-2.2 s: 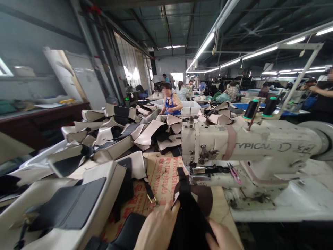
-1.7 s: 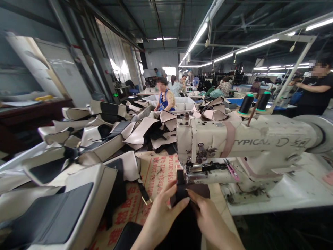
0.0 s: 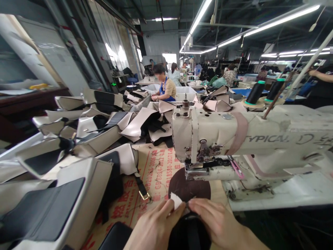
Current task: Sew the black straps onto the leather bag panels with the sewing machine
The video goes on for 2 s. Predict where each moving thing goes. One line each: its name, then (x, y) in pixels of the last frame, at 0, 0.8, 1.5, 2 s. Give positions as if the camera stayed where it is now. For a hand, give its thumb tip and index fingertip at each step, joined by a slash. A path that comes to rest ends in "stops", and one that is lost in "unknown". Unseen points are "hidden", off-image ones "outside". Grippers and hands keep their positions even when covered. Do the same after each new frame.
black and beige leather bag with buckled strap: (187, 235) (187, 236) (174, 235) (171, 243)
left hand: (171, 223)/(188, 209) (183, 229)/(180, 218) (186, 201)/(177, 213) (177, 205)/(179, 205)
right hand: (205, 218)/(189, 209) (202, 218)/(185, 210) (194, 212)/(189, 211) (191, 207)/(185, 209)

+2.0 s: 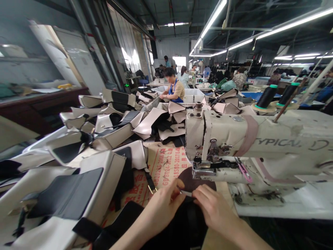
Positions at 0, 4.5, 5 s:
black and beige leather bag with buckled strap: (180, 229) (151, 199) (153, 188)
left hand: (186, 197)/(187, 197) (187, 170)/(186, 166) (184, 169)/(185, 166)
right hand: (198, 200)/(193, 202) (195, 171)/(190, 174) (194, 169)/(190, 175)

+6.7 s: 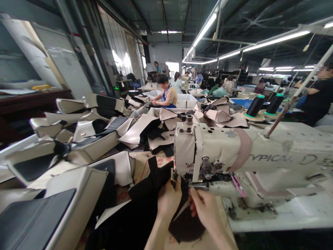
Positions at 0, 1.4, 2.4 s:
black and beige leather bag with buckled strap: (138, 219) (136, 220) (136, 212)
right hand: (192, 190)/(192, 206) (194, 197)/(191, 197) (190, 188)/(187, 197)

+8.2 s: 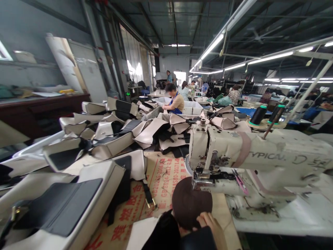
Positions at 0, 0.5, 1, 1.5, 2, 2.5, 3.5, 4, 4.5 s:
black and beige leather bag with buckled strap: (166, 237) outside outside (197, 234) (197, 234) (194, 239) (205, 242) (205, 240) (200, 245)
right hand: (200, 226)/(195, 223) (147, 233)/(155, 220) (197, 237)/(176, 217) (209, 219)/(198, 208) (211, 227)/(197, 221) (209, 226)/(207, 233) (214, 220)/(204, 214) (210, 216)/(202, 213) (208, 213)/(202, 216)

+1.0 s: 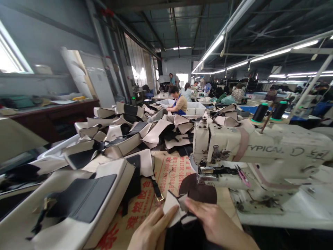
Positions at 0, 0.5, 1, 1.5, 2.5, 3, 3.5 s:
black and beige leather bag with buckled strap: (180, 229) (202, 217) (201, 217) (199, 222) (208, 224) (208, 222) (204, 226)
left hand: (166, 223)/(177, 208) (193, 206)/(203, 199) (203, 224)/(202, 212) (206, 199)/(197, 206) (198, 211)/(206, 202) (197, 204)/(207, 200) (194, 207)/(200, 200)
right hand: (201, 219)/(182, 202) (212, 205)/(202, 197) (214, 212)/(202, 207) (212, 212)/(211, 218) (217, 206)/(208, 201) (213, 203)/(206, 201) (211, 201)/(206, 203)

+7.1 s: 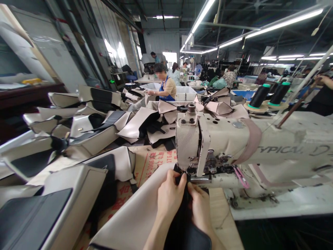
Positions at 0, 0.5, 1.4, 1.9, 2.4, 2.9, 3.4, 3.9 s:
right hand: (189, 182)/(184, 187) (189, 183)/(185, 190) (189, 182)/(186, 188) (189, 183)/(187, 190) (189, 181)/(185, 188) (206, 186)/(202, 193) (293, 201)/(295, 185) (300, 200)/(300, 185)

